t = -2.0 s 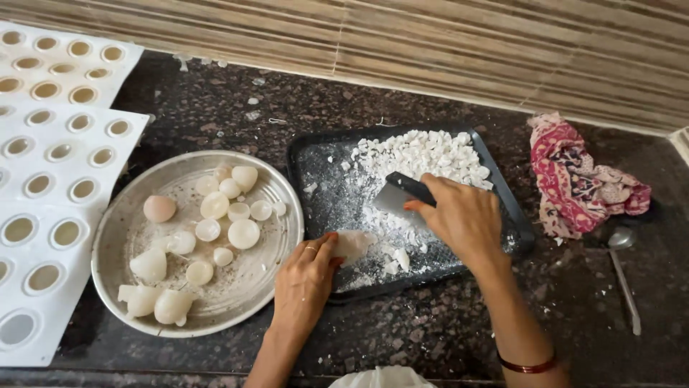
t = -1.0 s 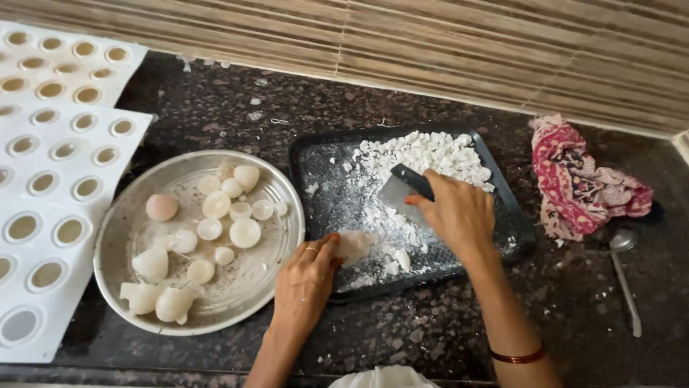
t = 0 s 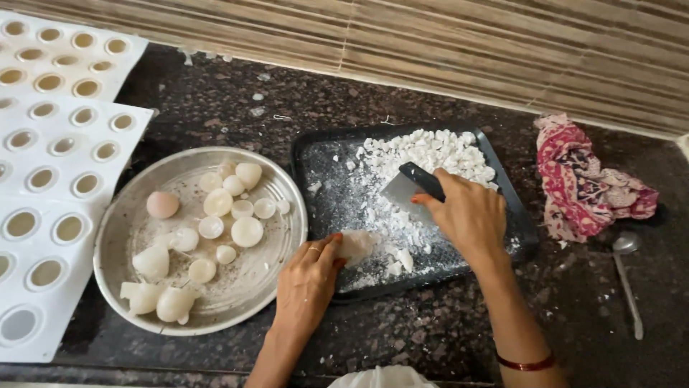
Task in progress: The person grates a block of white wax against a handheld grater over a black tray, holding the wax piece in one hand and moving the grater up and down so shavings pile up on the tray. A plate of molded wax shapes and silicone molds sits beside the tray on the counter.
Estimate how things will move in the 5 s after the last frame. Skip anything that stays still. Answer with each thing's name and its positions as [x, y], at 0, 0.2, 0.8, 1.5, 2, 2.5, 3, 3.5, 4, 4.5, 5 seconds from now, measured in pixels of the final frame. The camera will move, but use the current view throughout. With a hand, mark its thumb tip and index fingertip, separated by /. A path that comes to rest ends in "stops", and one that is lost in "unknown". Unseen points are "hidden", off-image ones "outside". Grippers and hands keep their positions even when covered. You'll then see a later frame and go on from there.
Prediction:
steel scraper with black handle: [412, 188] [442, 170] [404, 194] [368, 201] [453, 157] [366, 188] [408, 209] [451, 216] [404, 222] [436, 186] [370, 193]
off-white wax chunk: [356, 246] [358, 246] [361, 239] [354, 247] [354, 247] [354, 247] [377, 243] [355, 245] [362, 243] stops
left hand: [340, 262]/[337, 237] [341, 262]/[338, 237] [356, 260]/[343, 242] [291, 276]/[281, 260] [264, 291]/[258, 276] [341, 285]/[325, 261] [373, 257]/[359, 235] [346, 259]/[336, 237] [349, 260]/[344, 231] [356, 261]/[341, 234] [358, 263]/[343, 235]
right hand: [415, 203]/[438, 179] [433, 184]/[464, 167] [409, 198]/[433, 181] [363, 218]/[386, 197] [448, 149]/[498, 133] [367, 202]/[394, 184] [416, 230]/[432, 172] [458, 229]/[477, 207] [408, 253]/[436, 210] [441, 222]/[472, 186] [391, 222]/[400, 190]

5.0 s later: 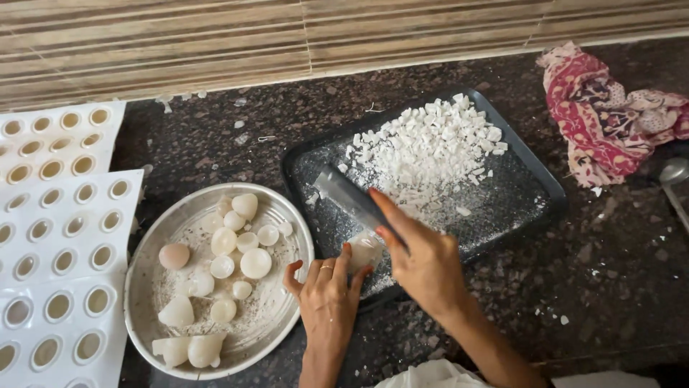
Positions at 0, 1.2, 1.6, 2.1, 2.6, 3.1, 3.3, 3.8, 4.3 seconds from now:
steel scraper with black handle: [353, 203] [438, 141] [334, 221] [366, 196] [459, 132] [332, 255] [362, 212] [411, 213] [419, 243]
left hand: [367, 270]/[345, 246] [366, 271]/[346, 248] [361, 273]/[345, 249] [362, 271]/[344, 247] [361, 271]/[342, 247] [348, 279]/[344, 261] [356, 273]/[345, 250] [373, 283]/[364, 243] [359, 269]/[362, 256]
right hand: [383, 226]/[382, 192] [450, 189]/[482, 143] [377, 239]/[353, 218] [397, 225]/[403, 183] [454, 198]/[479, 165] [360, 271]/[343, 256] [393, 243]/[390, 212] [436, 233]/[458, 182] [444, 266]/[440, 214]

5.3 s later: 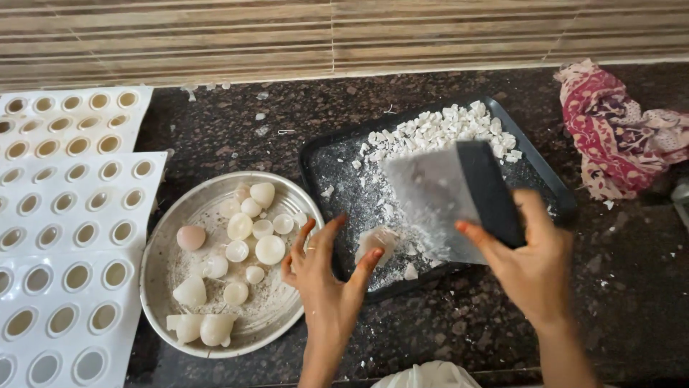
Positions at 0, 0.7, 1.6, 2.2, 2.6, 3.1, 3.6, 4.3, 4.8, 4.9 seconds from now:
steel scraper with black handle: [452, 199] [383, 192] [345, 228] [364, 192] [346, 231] [436, 142] [355, 230] [386, 187] [523, 145] [423, 176]
left hand: [380, 250]/[348, 222] [368, 264]/[356, 242] [356, 265]/[351, 250] [369, 261]/[358, 241] [357, 273]/[355, 258] [368, 260]/[359, 238] [360, 270]/[355, 255] [370, 265]/[360, 243] stops
right hand: [464, 228]/[483, 210] [403, 217]/[412, 175] [371, 251]/[357, 227] [385, 215]/[388, 172] [374, 246]/[359, 224] [429, 185]/[464, 139] [396, 246]/[387, 230] [396, 219]/[415, 182] [462, 191]/[522, 174] [430, 211]/[468, 197]

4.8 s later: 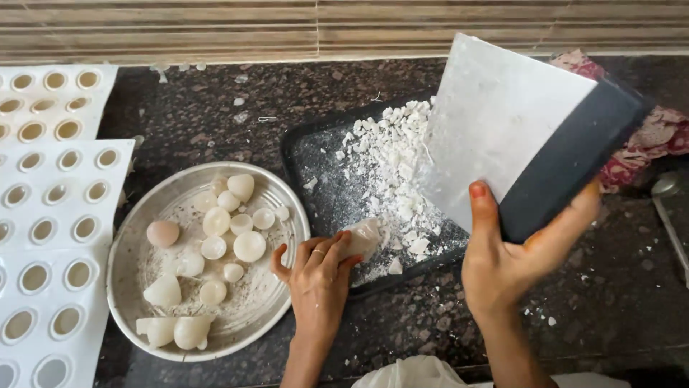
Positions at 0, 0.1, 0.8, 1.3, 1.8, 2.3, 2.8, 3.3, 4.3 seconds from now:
steel scraper with black handle: [527, 140] [420, 169] [451, 161] [382, 188] [422, 178] [367, 189] [432, 166] [372, 174] [419, 197]
left hand: [356, 256]/[347, 236] [356, 256]/[348, 236] [355, 256]/[346, 236] [355, 257]/[348, 237] [358, 255]/[349, 234] [354, 256]/[348, 235] [356, 254]/[348, 236] [356, 253]/[349, 232] [362, 255]/[340, 222]
right hand: [460, 186]/[524, 171] [425, 205]/[466, 192] [443, 196]/[480, 179] [388, 226]/[406, 215] [424, 213]/[447, 190] [382, 235]/[394, 218] [426, 203]/[468, 164] [383, 215]/[403, 169] [423, 230]/[467, 173]

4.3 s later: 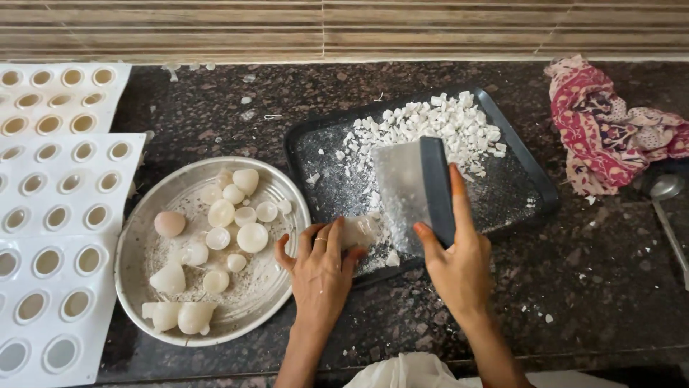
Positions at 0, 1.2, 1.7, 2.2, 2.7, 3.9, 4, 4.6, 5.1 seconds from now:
steel scraper with black handle: [416, 192] [374, 189] [386, 228] [424, 216] [422, 218] [375, 173] [374, 183] [367, 177] [361, 178]
off-white wax chunk: [360, 231] [361, 235] [369, 237] [375, 238] [376, 242] [363, 239] [361, 242] [355, 243] [350, 243]
left hand: [360, 249]/[339, 217] [348, 244]/[349, 217] [349, 250]/[349, 226] [358, 248]/[357, 220] [359, 255]/[358, 223] [348, 255]/[342, 226] [346, 255]/[339, 227] [341, 253]/[333, 228] [339, 255]/[330, 232]
right hand: [420, 225]/[462, 168] [385, 227]/[401, 181] [401, 259]/[418, 235] [421, 249]/[456, 222] [419, 251]/[452, 222] [391, 194]/[417, 124] [384, 210]/[395, 143] [380, 206]/[385, 139] [379, 196]/[395, 128]

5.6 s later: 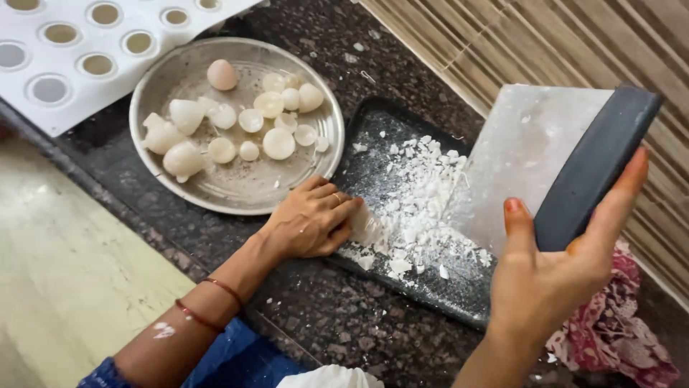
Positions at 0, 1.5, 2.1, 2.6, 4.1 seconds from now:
steel scraper with black handle: [551, 172] [430, 199] [454, 178] [562, 179] [557, 157]
right hand: [499, 203]/[615, 164] [409, 223]/[476, 183] [455, 209]/[533, 188] [509, 220]/[637, 203] [487, 209]/[583, 193]

